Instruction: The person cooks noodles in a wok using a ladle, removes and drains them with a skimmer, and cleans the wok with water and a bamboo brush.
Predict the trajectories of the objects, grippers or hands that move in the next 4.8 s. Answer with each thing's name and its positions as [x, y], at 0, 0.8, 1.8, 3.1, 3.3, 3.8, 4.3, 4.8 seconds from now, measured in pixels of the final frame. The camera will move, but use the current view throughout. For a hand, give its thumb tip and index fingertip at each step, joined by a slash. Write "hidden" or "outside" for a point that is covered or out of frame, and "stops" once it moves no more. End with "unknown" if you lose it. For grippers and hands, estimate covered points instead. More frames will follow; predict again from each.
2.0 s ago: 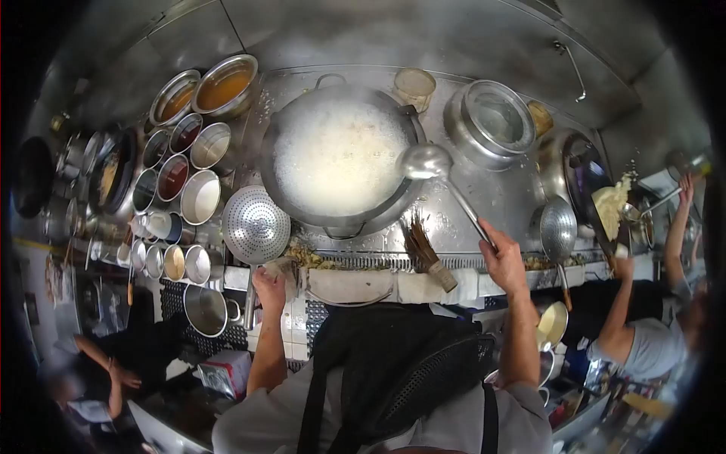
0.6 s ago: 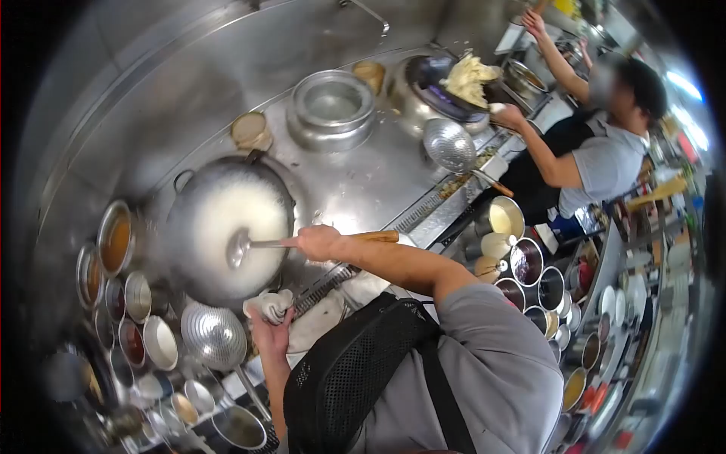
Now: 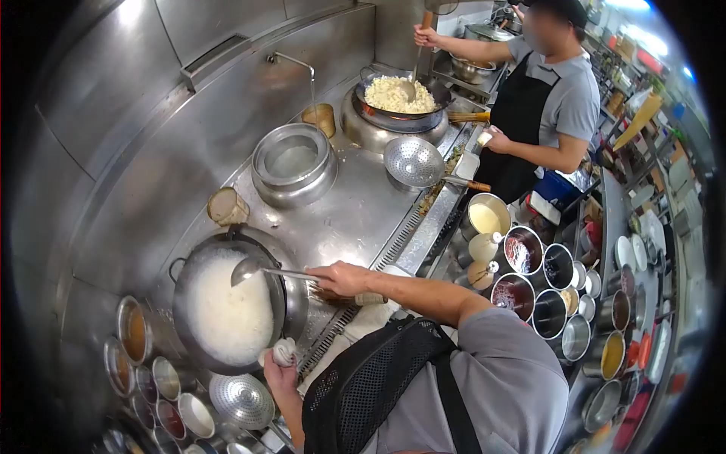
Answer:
large black wok: [229, 303] [229, 303] [229, 303] [229, 303] [229, 303] [227, 308] [236, 315] [234, 337]
steel ladle with wooden grip: [286, 274] [401, 270] [406, 278] [386, 267] [386, 264] [370, 271] [306, 294] [233, 303]
small white cloth: [284, 353] [283, 350] [281, 350] [283, 348] [283, 349] [288, 347] [286, 368] [295, 394]
left hand: [268, 350]/[271, 344] [270, 345]/[274, 339] [266, 345]/[272, 339] [268, 342]/[272, 337] [268, 343]/[272, 338] [273, 344]/[273, 339] [272, 363]/[275, 361] [280, 388]/[285, 385]
right hand: [322, 285]/[308, 273] [417, 299]/[412, 279] [428, 306]/[418, 285] [406, 293]/[400, 271] [403, 289]/[401, 271] [413, 329]/[413, 306] [367, 350]/[363, 324] [281, 331]/[269, 306]

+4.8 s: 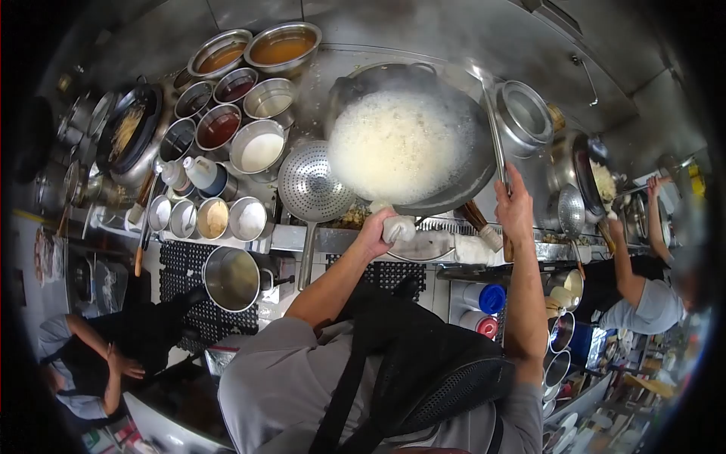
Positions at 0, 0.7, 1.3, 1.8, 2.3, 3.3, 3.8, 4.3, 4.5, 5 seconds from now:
large black wok: [412, 141] [409, 145] [407, 148] [410, 145] [405, 144] [401, 142] [396, 139] stops
steel ladle with wooden grip: [496, 131] [450, 92] [446, 98] [465, 165] [461, 177] [436, 156] [449, 172] [444, 176] [435, 185] [430, 157]
small white cloth: [396, 227] [386, 241] [382, 242] [386, 242] [386, 242] [383, 244] stops
left hand: [393, 210]/[400, 213] [385, 226]/[389, 228] [381, 228]/[387, 229] [386, 228]/[392, 230] [385, 227]/[394, 228] [382, 229]/[389, 231] [380, 228]/[386, 231] stops
right hand: [501, 182]/[510, 163] [475, 135]/[474, 112] [477, 137]/[474, 112] [483, 215]/[488, 194] [474, 232]/[477, 214] [451, 195]/[455, 182] [470, 225]/[474, 207] [466, 224]/[469, 210] [459, 235]/[460, 220] [448, 194]/[452, 179]

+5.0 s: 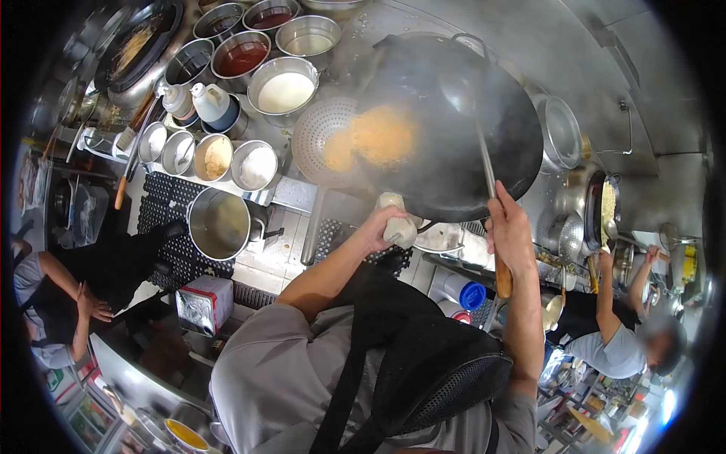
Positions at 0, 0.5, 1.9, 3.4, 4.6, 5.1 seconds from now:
large black wok: [449, 127] [449, 124] [471, 111] [445, 106] stops
steel ladle with wooden grip: [484, 158] [494, 117] [578, 74] [568, 170] [577, 170] [566, 178]
small white cloth: [397, 227] [394, 226] [410, 212] [364, 214] stops
left hand: [401, 212]/[404, 213] [397, 211]/[402, 213] [413, 198]/[417, 199] [371, 218]/[362, 205] [371, 222]/[350, 195] [370, 222]/[363, 203]
right hand: [493, 204]/[497, 187] [510, 193]/[520, 163] [606, 137]/[609, 108] [579, 201]/[577, 199] [577, 182]/[576, 189] [574, 211]/[572, 207]

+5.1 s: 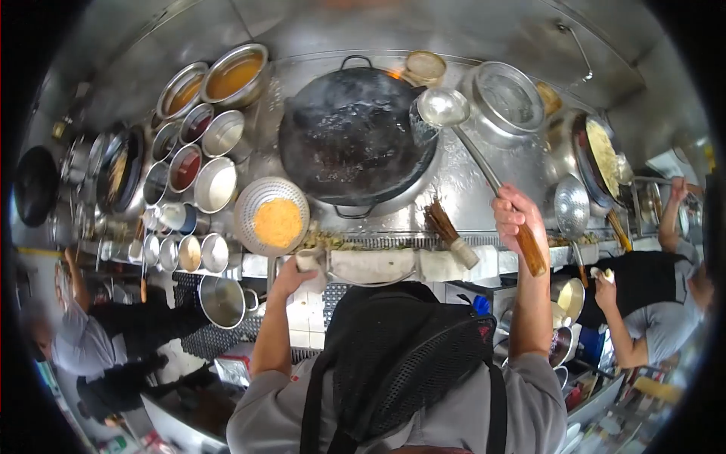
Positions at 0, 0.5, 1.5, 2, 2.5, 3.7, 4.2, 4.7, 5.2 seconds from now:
steel ladle with wooden grip: [476, 157] [475, 139] [516, 118] [416, 140] [408, 155] [533, 121] [523, 122] [436, 128] [496, 111]
perforated skimmer with metal handle: [272, 217] [272, 217] [286, 174] [360, 131] [328, 104] [300, 115] [336, 116] [360, 114] [278, 112]
left hand: [315, 274]/[308, 258] [282, 274]/[263, 260] [292, 264]/[289, 269] [357, 184]/[353, 191] [318, 178]/[302, 165] [318, 201]/[303, 193] [352, 179]/[344, 179] [372, 171]/[361, 167] [296, 197]/[270, 175]
right hand: [507, 190]/[501, 187] [480, 198]/[487, 175] [536, 141]/[540, 149] [430, 183]/[430, 159] [456, 204]/[442, 179] [528, 149]/[536, 139] [538, 141]/[541, 148] [454, 172]/[451, 148] [504, 162]/[510, 141]

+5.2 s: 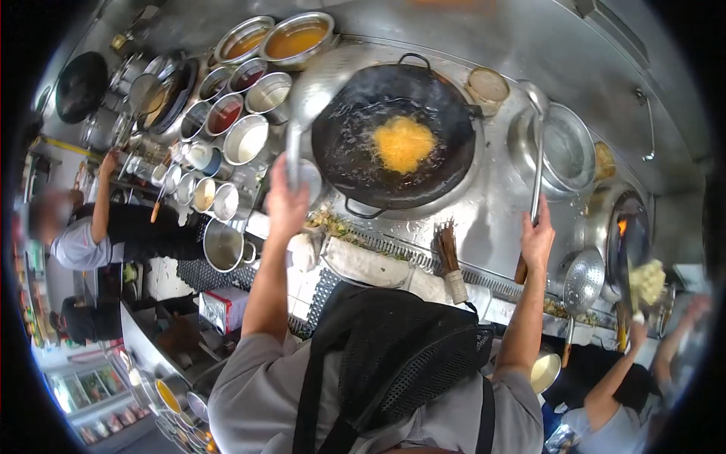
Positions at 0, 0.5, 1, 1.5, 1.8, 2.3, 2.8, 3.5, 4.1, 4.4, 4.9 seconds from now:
steel ladle with wooden grip: [539, 159] [570, 190] [521, 197] [460, 205] [437, 193] [397, 154] [426, 204] [423, 195] [404, 144] [410, 183] [448, 220]
perforated skimmer with metal handle: [318, 91] [267, 183] [284, 187] [294, 186] stops
small white cloth: [302, 251] [302, 251] [302, 251] [302, 251] [302, 251] [302, 251] [302, 251] [303, 251] [285, 254] [306, 258] [322, 241]
left hand: [305, 181]/[285, 153] [260, 259]/[257, 251] [262, 253]/[265, 245] [265, 258]/[264, 245] [264, 243]/[255, 228] [298, 262]/[294, 246] [301, 246]/[287, 226] [310, 250]/[307, 240] [281, 246]/[295, 234] [300, 245]/[314, 239] [306, 221]/[331, 222]
right hand: [528, 215]/[543, 195] [572, 200]/[571, 207] [542, 237]/[537, 231] [495, 284]/[495, 248] [468, 261]/[465, 230] [426, 209]/[423, 180] [473, 259]/[460, 233] [451, 261]/[451, 232] [428, 192]/[429, 171] [449, 240]/[442, 214] [499, 284]/[495, 253]

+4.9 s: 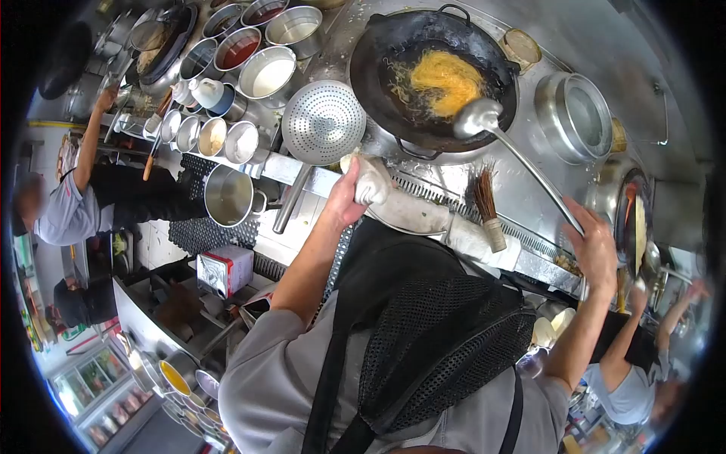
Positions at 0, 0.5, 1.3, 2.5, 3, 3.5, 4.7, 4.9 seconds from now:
large black wok: [433, 82] [433, 80] [433, 81] [437, 79] [436, 83] [443, 94] [432, 115] [432, 116]
steel ladle with wooden grip: [525, 162] [481, 122] [538, 153] [541, 210] [557, 147] [501, 78] [467, 74] [465, 74]
small white cloth: [370, 180] [417, 156] [418, 156] [418, 157] [411, 158] [385, 179] [359, 204] [358, 203]
left hand: [352, 158]/[376, 161] [420, 140]/[420, 139] [416, 143]/[418, 144] [415, 143]/[416, 142] [410, 145]/[411, 145] [389, 163]/[395, 166] [368, 187]/[375, 191] [367, 187]/[373, 192]
right hand: [571, 227]/[569, 197] [508, 182]/[509, 159] [538, 220]/[549, 205] [519, 250]/[534, 238] [536, 222]/[554, 203] [501, 142]/[516, 115] [492, 139]/[497, 101] [491, 138]/[495, 100]

